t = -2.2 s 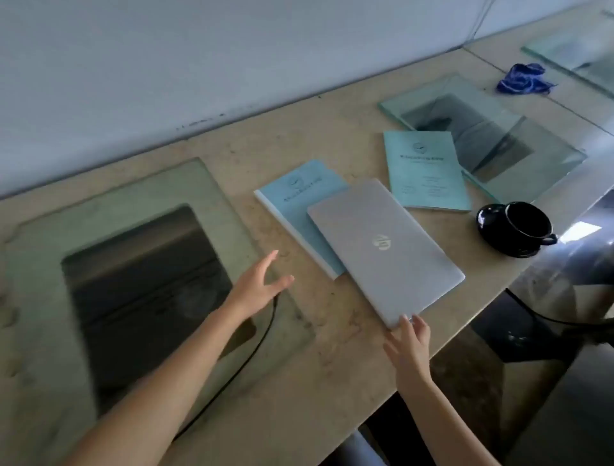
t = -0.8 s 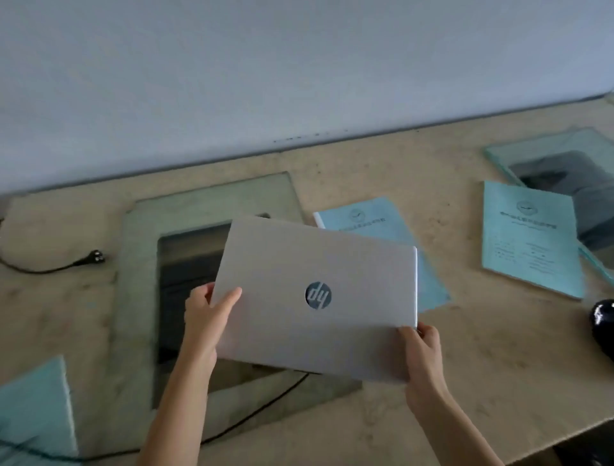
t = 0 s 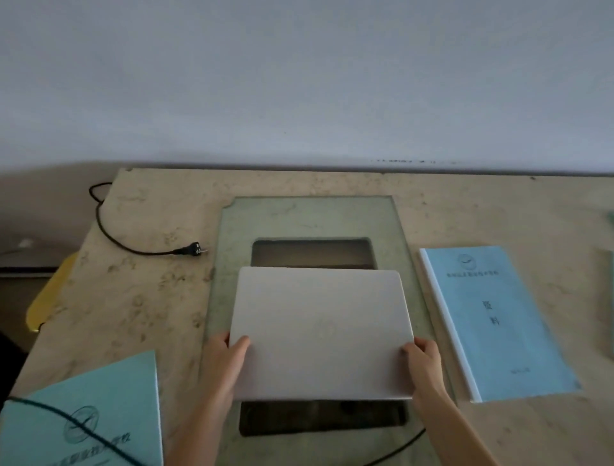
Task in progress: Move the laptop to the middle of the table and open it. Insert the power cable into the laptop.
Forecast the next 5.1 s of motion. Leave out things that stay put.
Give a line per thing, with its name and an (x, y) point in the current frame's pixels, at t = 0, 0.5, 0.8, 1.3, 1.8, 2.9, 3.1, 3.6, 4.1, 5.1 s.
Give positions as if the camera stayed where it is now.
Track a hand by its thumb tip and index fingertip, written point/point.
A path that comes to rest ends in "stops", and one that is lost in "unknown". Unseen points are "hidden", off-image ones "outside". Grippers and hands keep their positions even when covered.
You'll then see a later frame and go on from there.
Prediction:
silver HP laptop: (322, 332) (324, 330) (324, 331) (323, 332) (323, 329) (325, 292) (323, 292) (318, 285) stops
black charging cable with barrel connector: (441, 392) (441, 392) (441, 392) (441, 392) (441, 392) (441, 392) (441, 392) (441, 392) (441, 396) (410, 278)
left hand: (246, 337)/(246, 336) (251, 340)/(245, 339) (255, 347)/(241, 343) (265, 394)/(224, 339) (253, 385)/(238, 349) (251, 380)/(260, 302) (251, 379)/(258, 303) (253, 379)/(243, 312) (322, 360)/(292, 306) (395, 345)/(391, 275)
right hand: (405, 345)/(408, 340) (410, 347)/(402, 335) (409, 348)/(411, 356) (327, 398)/(324, 333) (335, 394)/(328, 356) (332, 172)/(336, 172) (332, 171)/(336, 172) (427, 284)/(428, 272) (430, 404)/(445, 400) (406, 280)/(401, 279)

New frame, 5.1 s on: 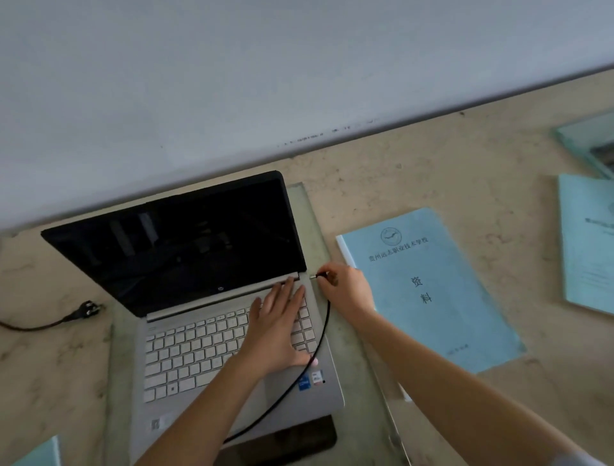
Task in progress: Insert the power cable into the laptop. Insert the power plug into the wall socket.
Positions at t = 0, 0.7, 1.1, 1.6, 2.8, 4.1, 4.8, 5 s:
black charging cable with barrel connector: (323, 276) (328, 287) (326, 290) (330, 286) (317, 282) (320, 287) stops
left hand: (316, 358)/(300, 280) (309, 360)/(302, 283) (309, 359)/(302, 283) (309, 359)/(301, 284) (309, 357)/(301, 282) outside outside outside
right hand: (321, 279)/(317, 278) (326, 290)/(321, 288) (325, 291)/(322, 289) (330, 289)/(327, 287) (324, 281)/(318, 271) outside outside outside

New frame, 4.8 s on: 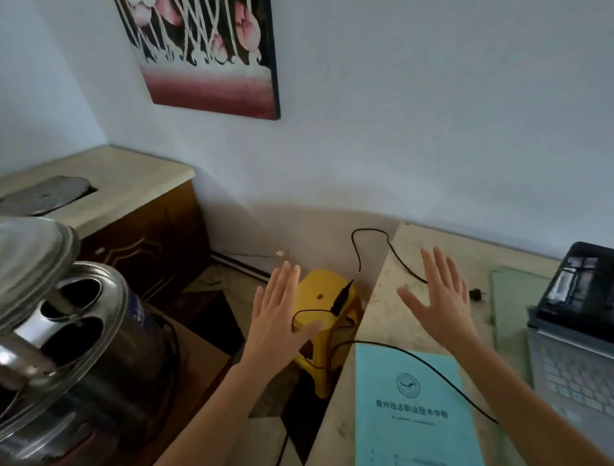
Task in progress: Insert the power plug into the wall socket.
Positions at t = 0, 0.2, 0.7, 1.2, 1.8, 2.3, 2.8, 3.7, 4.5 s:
black power plug with cord: (476, 295) (476, 295) (476, 295) (476, 295) (473, 297) (443, 232) (308, 123) (253, 230) (277, 259)
left hand: (328, 319)/(295, 264) (315, 279)/(291, 232) (384, 261)/(391, 228) (439, 286)/(455, 258) (476, 304)/(479, 294) (444, 236)/(444, 234) (309, 130)/(305, 126) (255, 235)/(253, 231) (277, 261)/(276, 259)
right hand: (399, 287)/(426, 248) (380, 271)/(405, 238) (446, 289)/(495, 278) (447, 316)/(497, 317) (475, 310)/(508, 304) (448, 266)/(474, 257) (348, 192)/(364, 172) (289, 236)/(292, 224) (292, 253)/(294, 244)

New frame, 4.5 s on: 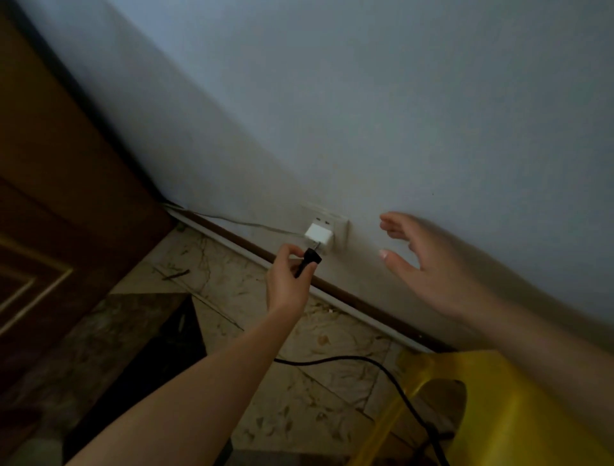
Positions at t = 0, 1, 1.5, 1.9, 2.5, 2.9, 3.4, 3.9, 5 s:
left hand: (311, 261)/(307, 256) (303, 261)/(296, 258) (304, 264)/(295, 261) (308, 265)/(299, 263) (311, 268)/(302, 267) (309, 266)/(301, 264) stops

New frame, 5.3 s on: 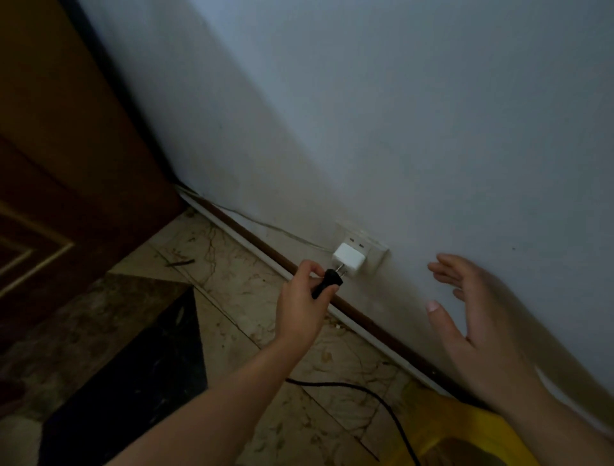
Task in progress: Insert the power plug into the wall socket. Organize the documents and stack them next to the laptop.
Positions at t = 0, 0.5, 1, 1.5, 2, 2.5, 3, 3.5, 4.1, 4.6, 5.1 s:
left hand: (337, 284)/(327, 277) (341, 278)/(333, 273) (351, 326)/(323, 272) unknown
right hand: (431, 301)/(434, 253) (425, 299)/(432, 252) (444, 326)/(462, 267) unknown

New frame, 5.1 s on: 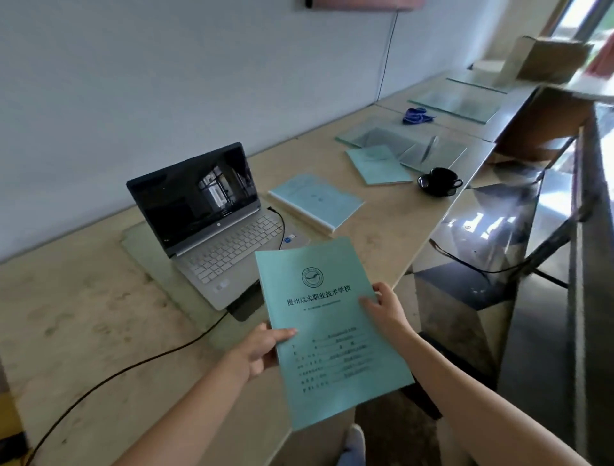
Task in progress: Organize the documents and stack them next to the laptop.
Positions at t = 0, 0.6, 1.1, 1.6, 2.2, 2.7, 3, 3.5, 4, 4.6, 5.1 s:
teal booklet: (326, 329) (396, 260) (370, 220) (339, 199) (321, 200) (320, 202) (320, 204) (318, 203) (323, 201) stops
blue document folder with white spine: (316, 202) (316, 202) (316, 202) (316, 202) (307, 214) (321, 228) (324, 231) hidden hidden hidden hidden
left hand: (297, 335)/(296, 329) (374, 261)/(370, 263) (352, 221)/(346, 222) (321, 205)/(315, 205) (304, 207)/(298, 207) (303, 210)/(298, 208) (304, 211)/(291, 207) (303, 212)/(295, 205) (317, 217)/(304, 210) (325, 218)/(309, 212) (322, 214)/(310, 207)
right hand: (363, 299)/(364, 294) (419, 235)/(419, 232) (384, 198)/(383, 197) (348, 180)/(347, 179) (331, 181)/(329, 180) (335, 187)/(326, 186) (332, 190)/(327, 184) (327, 195)/(329, 185) (342, 188)/(336, 188) (350, 194)/(344, 193) (357, 181)/(354, 179)

